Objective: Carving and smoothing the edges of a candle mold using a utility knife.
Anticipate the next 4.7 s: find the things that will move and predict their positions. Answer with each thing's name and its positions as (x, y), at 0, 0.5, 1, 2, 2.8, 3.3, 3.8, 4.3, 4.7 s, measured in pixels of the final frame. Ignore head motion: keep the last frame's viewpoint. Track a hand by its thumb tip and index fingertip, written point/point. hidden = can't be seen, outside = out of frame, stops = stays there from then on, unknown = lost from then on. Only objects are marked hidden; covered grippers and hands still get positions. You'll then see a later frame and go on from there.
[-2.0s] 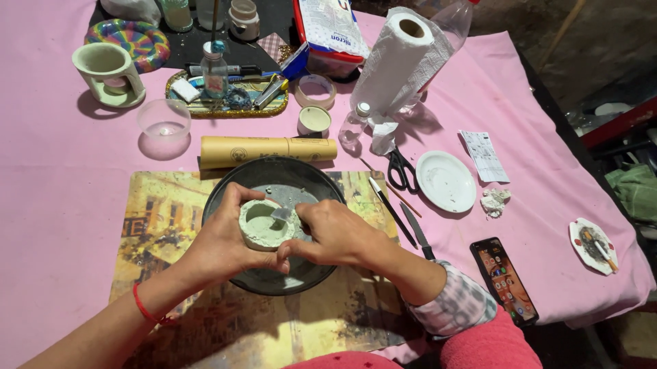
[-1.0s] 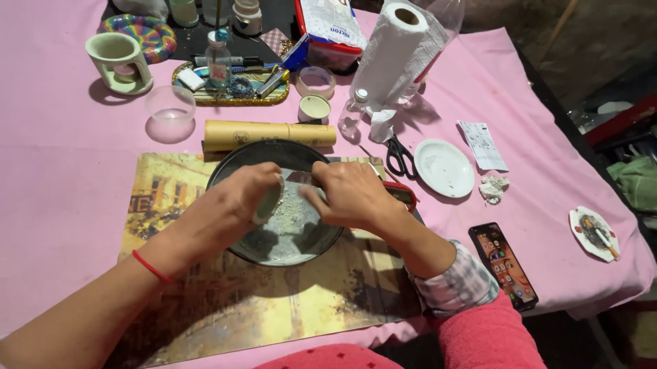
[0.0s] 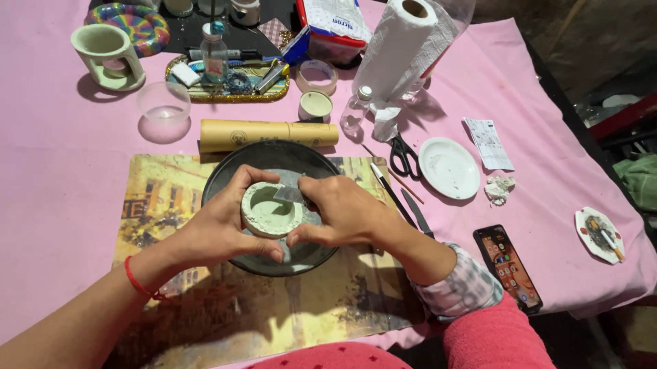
small pale green round candle mold: (271, 209) (267, 206) (274, 206) (270, 205) (270, 200) (268, 196) (269, 206) (272, 210) (273, 211)
left hand: (280, 254)/(279, 182) (276, 245)/(275, 182) (283, 246)/(279, 183) (282, 246)/(278, 180) (282, 239)/(274, 176) (282, 239)/(271, 168) (279, 251)/(279, 185) (287, 252)/(278, 188) (287, 256)/(278, 188)
right hand: (290, 241)/(313, 204) (285, 235)/(311, 210) (291, 238)/(316, 203) (285, 236)/(310, 208) (286, 226)/(314, 210) (287, 222)/(314, 208) (293, 235)/(316, 204) (287, 239)/(314, 213) (288, 240)/(312, 216)

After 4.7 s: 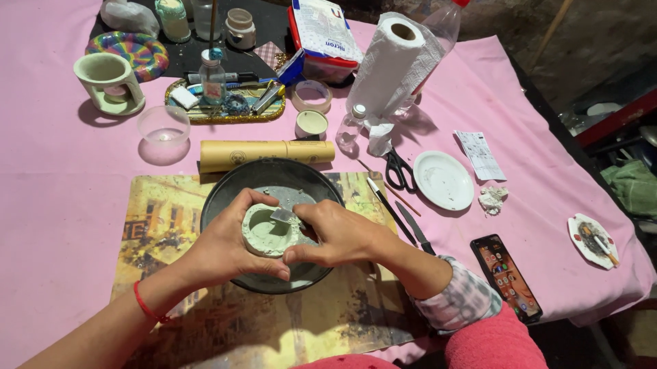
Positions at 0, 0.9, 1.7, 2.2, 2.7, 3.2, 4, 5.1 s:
small pale green round candle mold: (271, 230) (265, 223) (267, 222) (266, 223) (270, 227) (267, 222) (268, 222) (264, 216)
red-handled utility knife: (304, 223) (304, 225) (306, 219) (304, 222) (305, 219) (303, 219) (303, 218) (326, 202)
left hand: (285, 273)/(275, 207) (282, 266)/(269, 201) (283, 264)/(266, 200) (284, 265)/(268, 203) (288, 268)/(271, 204) (286, 264)/(264, 198) (289, 262)/(265, 197) (246, 216)/(286, 201)
right hand: (286, 257)/(309, 232) (282, 250)/(309, 235) (284, 247)/(308, 226) (283, 248)/(308, 229) (285, 254)/(307, 221) (283, 245)/(309, 224) (284, 245)/(306, 223) (311, 190)/(328, 207)

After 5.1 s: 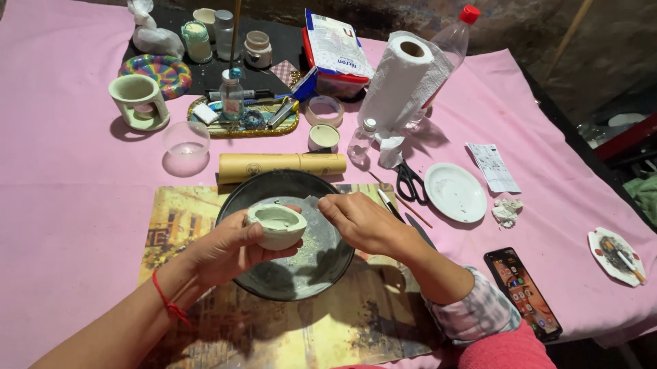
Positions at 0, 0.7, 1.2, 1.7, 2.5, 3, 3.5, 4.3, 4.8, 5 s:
small pale green round candle mold: (276, 225) (275, 223) (289, 228) (285, 233) (285, 236) (281, 234) stops
red-handled utility knife: (335, 213) (347, 219) (334, 232) (326, 236) (321, 232) (318, 234) stops
left hand: (259, 225)/(297, 212) (248, 221)/(298, 206) (286, 253)/(296, 209) (292, 269)/(293, 215) (293, 276)/(292, 213) (292, 270)/(288, 213) (292, 270)/(286, 211) stops
right hand: (321, 202)/(337, 218) (324, 198)/(342, 219) (302, 258)/(302, 228) (295, 261)/(310, 237) (299, 265)/(316, 236) (292, 261)/(316, 244) stops

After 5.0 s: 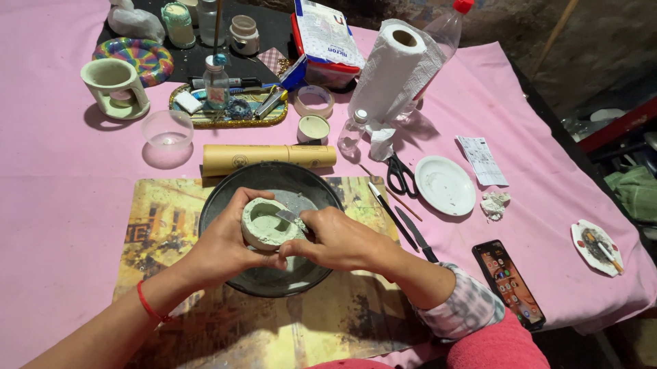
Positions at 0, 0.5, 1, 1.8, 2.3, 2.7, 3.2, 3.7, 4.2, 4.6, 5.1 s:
right hand: (283, 249)/(311, 240) (281, 249)/(308, 241) (280, 249)/(308, 238) (282, 248)/(310, 232) (281, 248)/(308, 234) (280, 246)/(308, 237) (279, 249)/(305, 232) (280, 247)/(307, 228) (280, 244)/(308, 226) (281, 246)/(310, 232) (282, 249)/(308, 225)

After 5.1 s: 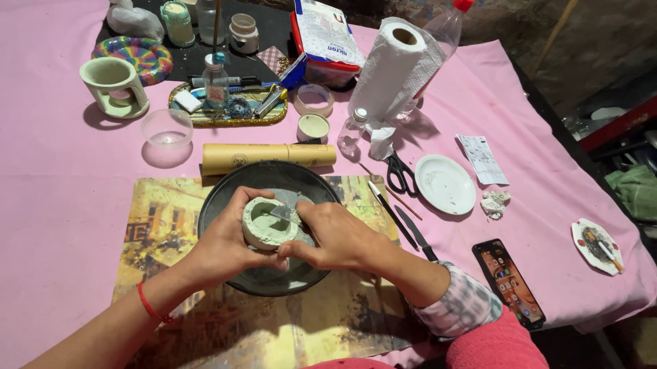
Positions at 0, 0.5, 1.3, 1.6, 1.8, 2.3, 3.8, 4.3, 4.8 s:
small pale green round candle mold: (270, 222) (264, 217) (267, 218) (270, 219) (267, 217) (267, 217) (257, 213) (266, 225) (270, 233)
red-handled utility knife: (304, 220) (304, 224) (304, 222) (304, 225) (305, 226) (305, 224) (327, 204) (322, 226) (312, 228)
left hand: (287, 264)/(272, 200) (284, 256)/(264, 191) (288, 251)/(267, 193) (289, 254)/(266, 193) (286, 254)/(263, 190) (289, 250)/(267, 191) (249, 226)/(277, 194) (272, 256)/(277, 203) (279, 280)/(277, 210)
right hand: (282, 249)/(308, 225) (278, 241)/(307, 234) (280, 243)/(306, 231) (279, 244)/(304, 236) (278, 243)/(307, 238) (280, 243)/(307, 230) (314, 191)/(327, 205) (296, 264)/(299, 227) (291, 265)/(309, 232)

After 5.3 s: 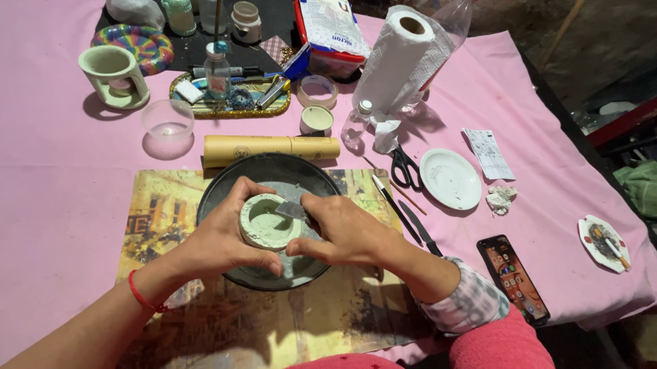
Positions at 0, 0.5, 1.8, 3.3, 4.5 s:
red-handled utility knife: (311, 218) (307, 226) (308, 227) (308, 220) (320, 201)
left hand: (281, 268)/(274, 200) (280, 265)/(269, 198) (281, 258)/(265, 194) (288, 258)/(259, 187) (290, 255)/(262, 181)
right hand: (287, 250)/(313, 224) (285, 247)/(311, 230) (284, 242)/(312, 231) (286, 238)/(310, 222) (302, 208)/(324, 207)

